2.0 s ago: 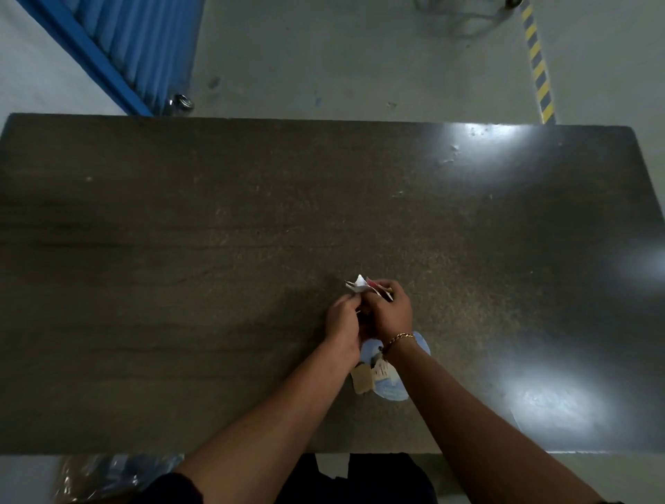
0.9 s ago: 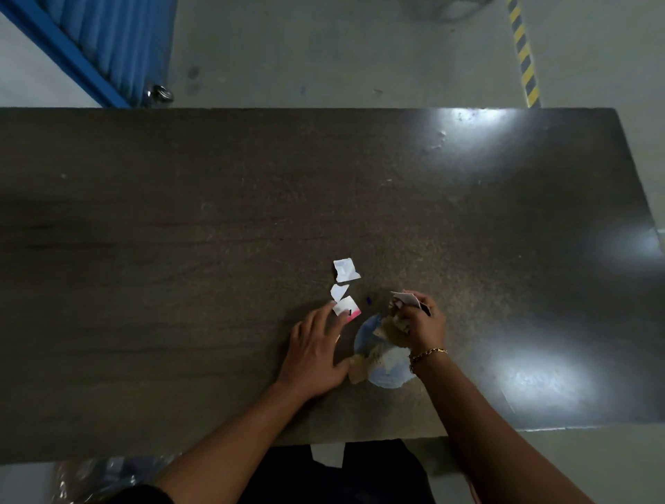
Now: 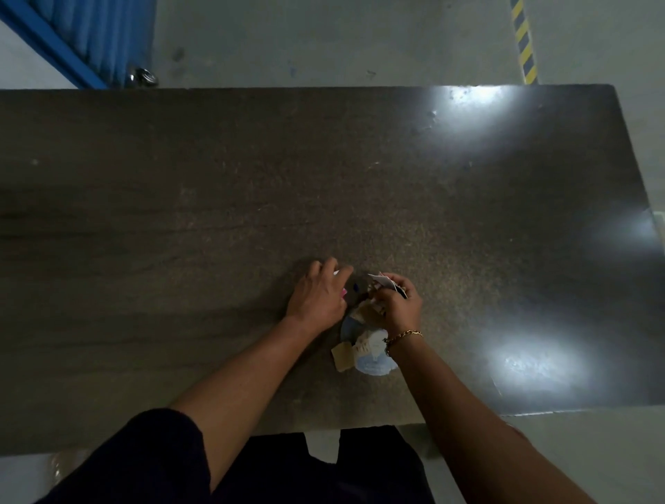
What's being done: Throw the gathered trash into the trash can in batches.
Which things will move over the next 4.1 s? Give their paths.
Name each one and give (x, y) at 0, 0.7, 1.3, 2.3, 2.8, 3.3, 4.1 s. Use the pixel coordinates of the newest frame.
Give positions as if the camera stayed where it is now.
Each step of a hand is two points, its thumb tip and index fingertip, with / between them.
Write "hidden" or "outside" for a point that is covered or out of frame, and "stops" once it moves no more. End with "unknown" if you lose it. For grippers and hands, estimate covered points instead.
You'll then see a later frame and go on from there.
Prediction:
bunch of paper and cardboard scraps: (382, 292) (383, 283) (377, 271) (434, 354) outside outside (506, 468)
left hand: (344, 295)/(351, 263) (379, 280)/(378, 280) (374, 245)/(374, 254) (457, 337)/(464, 326) outside outside (532, 472)/(519, 475)
right hand: (377, 294)/(379, 278) (381, 282)/(371, 280) (369, 269)/(367, 259) (452, 353)/(440, 325) outside outside (539, 487)/(532, 479)

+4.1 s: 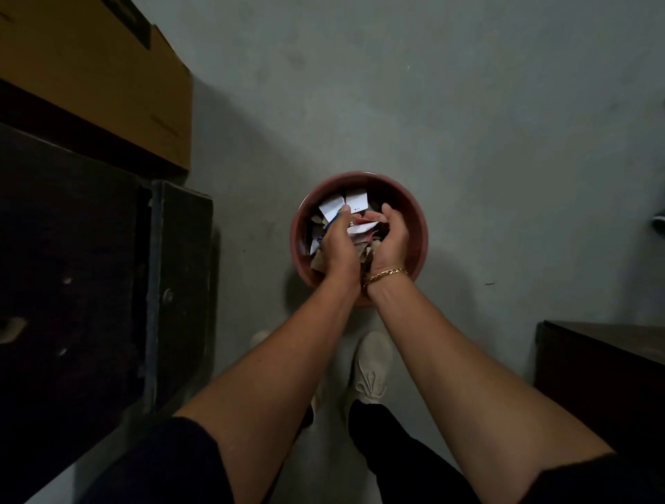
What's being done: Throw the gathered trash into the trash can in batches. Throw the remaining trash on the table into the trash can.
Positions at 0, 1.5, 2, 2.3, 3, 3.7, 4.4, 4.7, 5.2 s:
bunch of paper and cardboard scraps: (364, 233) (345, 235) stops

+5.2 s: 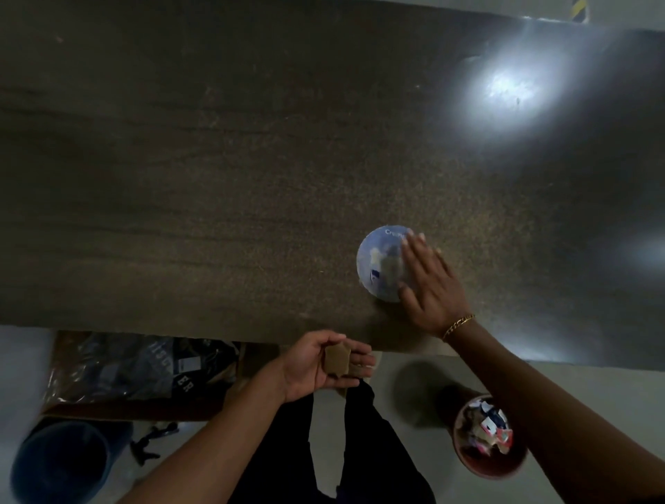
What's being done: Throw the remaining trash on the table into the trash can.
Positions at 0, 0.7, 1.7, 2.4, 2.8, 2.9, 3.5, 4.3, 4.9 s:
brown cardboard piece: (336, 360) (345, 362) (353, 357) hidden hidden hidden hidden outside (545, 490)
small white stick: (372, 275) (362, 288) (363, 311) hidden hidden hidden hidden hidden hidden
left hand: (344, 338)/(368, 353) (339, 332)/(365, 351) (349, 322)/(371, 333) (337, 339)/(329, 323) (311, 356)/(328, 360) (316, 361)/(329, 357) (365, 361)/(378, 376) (556, 459)/(557, 472) (549, 446)/(524, 451)
right hand: (400, 282)/(404, 242) (367, 285)/(369, 242) (381, 285)/(391, 240) (320, 391)/(306, 334) (326, 414)/(306, 358) (324, 416)/(305, 362) (326, 418)/(329, 362) (530, 486)/(552, 459) (539, 461)/(526, 444)

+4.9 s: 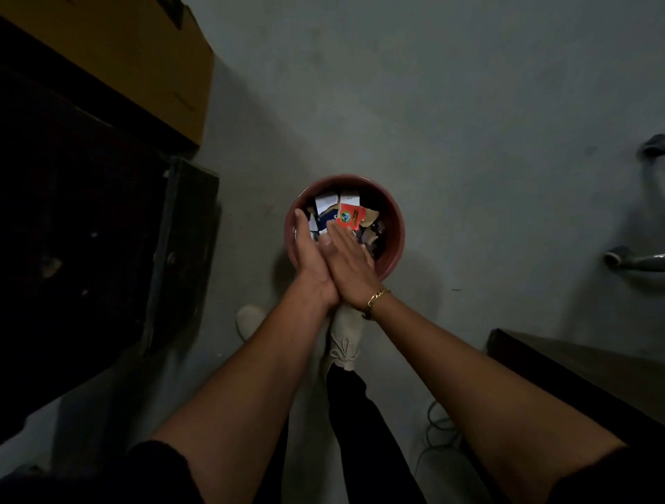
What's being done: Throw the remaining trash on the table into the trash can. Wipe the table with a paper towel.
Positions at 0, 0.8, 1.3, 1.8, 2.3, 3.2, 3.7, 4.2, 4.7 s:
brown cardboard piece: (328, 292) (361, 223) (361, 223) hidden hidden hidden hidden hidden hidden
left hand: (310, 204)/(341, 222) (329, 219)/(296, 201) unknown
right hand: (323, 238)/(328, 221) (317, 203)/(313, 197) (331, 209)/(328, 212) (333, 203)/(321, 216) (159, 114)/(230, 126) unknown

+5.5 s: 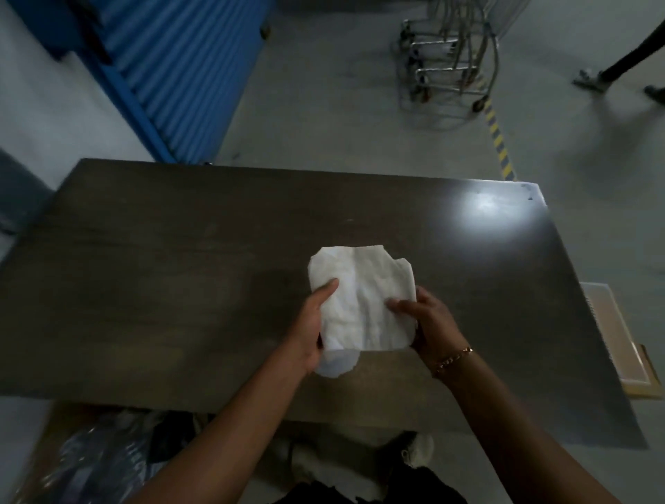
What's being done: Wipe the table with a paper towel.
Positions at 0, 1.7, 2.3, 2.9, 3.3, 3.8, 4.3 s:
white paper towel: (363, 298) (142, 268) (93, 236) hidden hidden hidden hidden
left hand: (341, 282)/(340, 287) (125, 269)/(119, 263) (87, 231)/(39, 224) unknown
right hand: (387, 300)/(388, 288) (210, 241)/(229, 223) (212, 238)/(236, 224) unknown

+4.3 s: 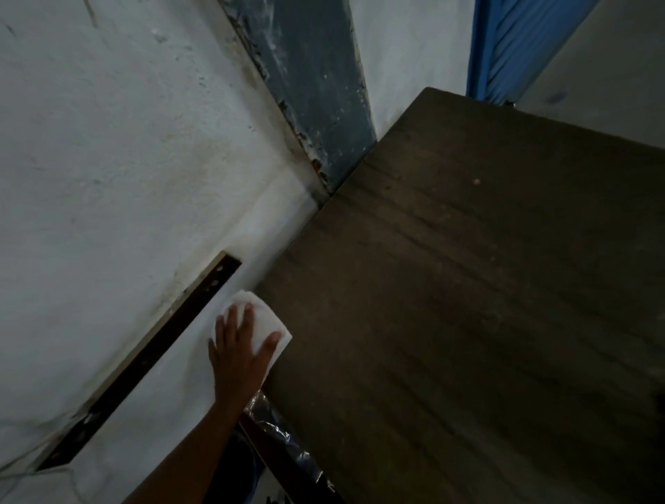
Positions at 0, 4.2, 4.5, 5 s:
white paper towel: hidden (420, 358) (522, 252) (603, 167)

